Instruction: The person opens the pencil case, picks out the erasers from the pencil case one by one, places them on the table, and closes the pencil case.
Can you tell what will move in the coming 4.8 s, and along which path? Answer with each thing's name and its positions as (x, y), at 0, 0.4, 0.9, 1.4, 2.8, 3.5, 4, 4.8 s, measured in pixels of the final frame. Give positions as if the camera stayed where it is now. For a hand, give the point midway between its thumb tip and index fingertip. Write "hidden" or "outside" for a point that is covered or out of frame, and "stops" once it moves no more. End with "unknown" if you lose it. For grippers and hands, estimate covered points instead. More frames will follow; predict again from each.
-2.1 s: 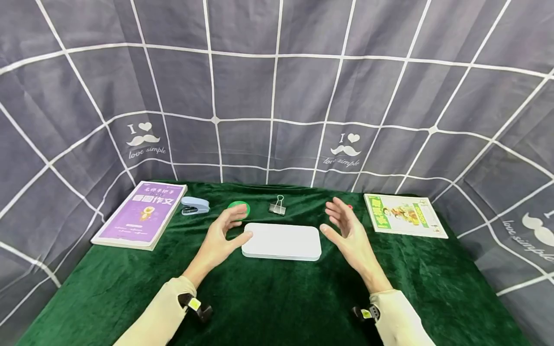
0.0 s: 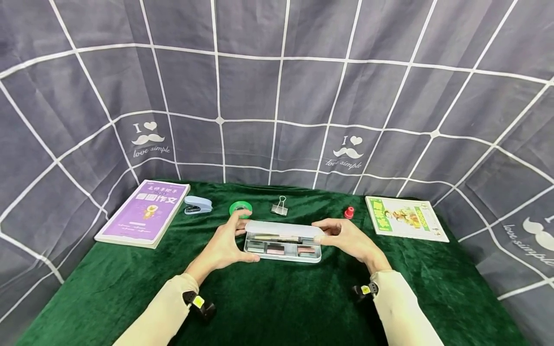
light blue rounded eraser: hidden (307, 237) (307, 237) (306, 236) (358, 222) (370, 246) stops
right hand: (316, 233) (320, 219) (327, 214) (309, 236) (360, 223) (369, 245) (366, 228) (314, 241)

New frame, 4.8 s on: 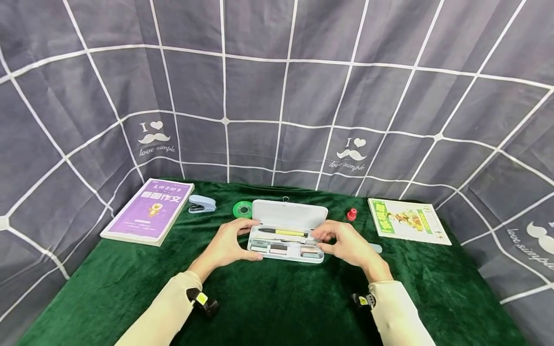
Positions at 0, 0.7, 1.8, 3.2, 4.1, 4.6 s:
beige-grey eraser: (312, 241) (311, 241) (376, 261) (377, 266) stops
right hand: (317, 241) (316, 241) (380, 264) (326, 230) (306, 252) (310, 246)

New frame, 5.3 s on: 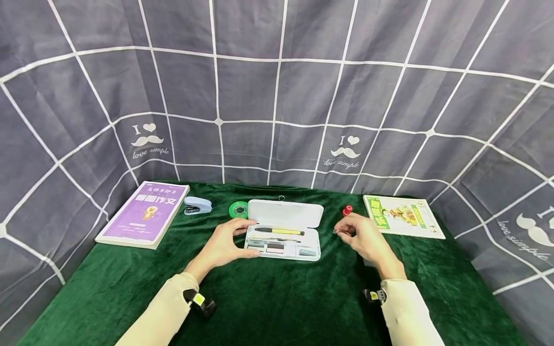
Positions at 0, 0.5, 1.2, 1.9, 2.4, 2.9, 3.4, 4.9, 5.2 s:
blue-green rounded eraser: (306, 253) (306, 253) (306, 253) (306, 251) (340, 233) (342, 252) (342, 257) stops
right hand: (340, 233) (337, 240) (314, 238) (308, 248) (341, 235) (343, 254) (341, 258) (274, 247) (274, 246)

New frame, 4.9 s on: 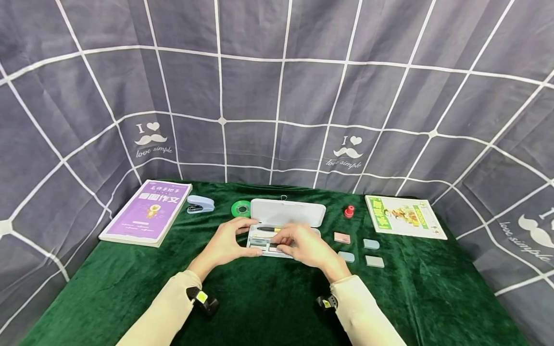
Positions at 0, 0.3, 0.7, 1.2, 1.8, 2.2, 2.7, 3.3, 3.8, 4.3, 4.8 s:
black eraser: (276, 245) (277, 245) (288, 238) (346, 235) (378, 271) (381, 285) stops
pale pink and white eraser: (274, 250) (274, 250) (274, 250) (274, 250) (274, 250) (274, 250) (274, 250) (274, 250) (275, 249) (277, 249) (299, 238)
right hand: (277, 246) (277, 245) (288, 237) (349, 235) (377, 274) (378, 290) (355, 248) (293, 229) (275, 250) (277, 252) (298, 240)

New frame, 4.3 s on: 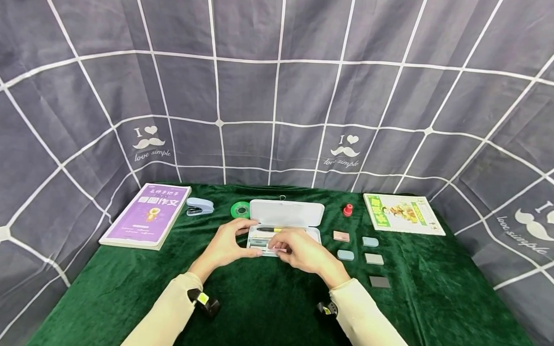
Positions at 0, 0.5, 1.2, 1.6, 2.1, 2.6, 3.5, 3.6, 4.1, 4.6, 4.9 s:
pale pink and white eraser: (277, 249) (298, 237) (374, 267) (386, 301) (387, 306) stops
grey-blue rectangular eraser: (259, 242) (259, 242) (259, 242) (259, 242) (259, 242) (259, 242) (258, 242) (258, 242) (282, 229) (343, 242) (352, 265)
right hand: (277, 252) (297, 239) (374, 270) (384, 305) (379, 298) (336, 243) (259, 241) (260, 243) (284, 230) (348, 246) (356, 269)

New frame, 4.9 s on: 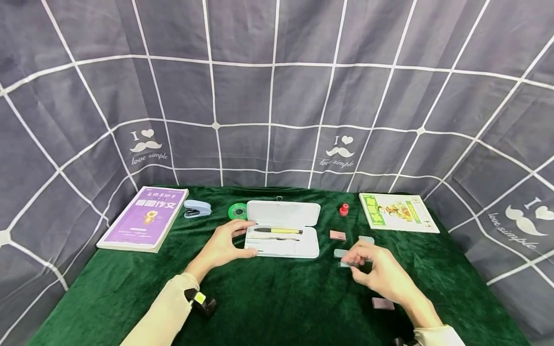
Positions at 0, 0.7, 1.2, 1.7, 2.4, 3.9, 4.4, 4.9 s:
grey-blue rectangular eraser: (348, 263) (346, 276) stops
pale blue-white eraser: (255, 247) (255, 247) (255, 247) (255, 247) (256, 247) (332, 242) (351, 287) (352, 300)
right hand: (351, 267) (343, 274) (307, 236) (270, 228) (258, 248) (335, 243) (356, 288) (353, 305)

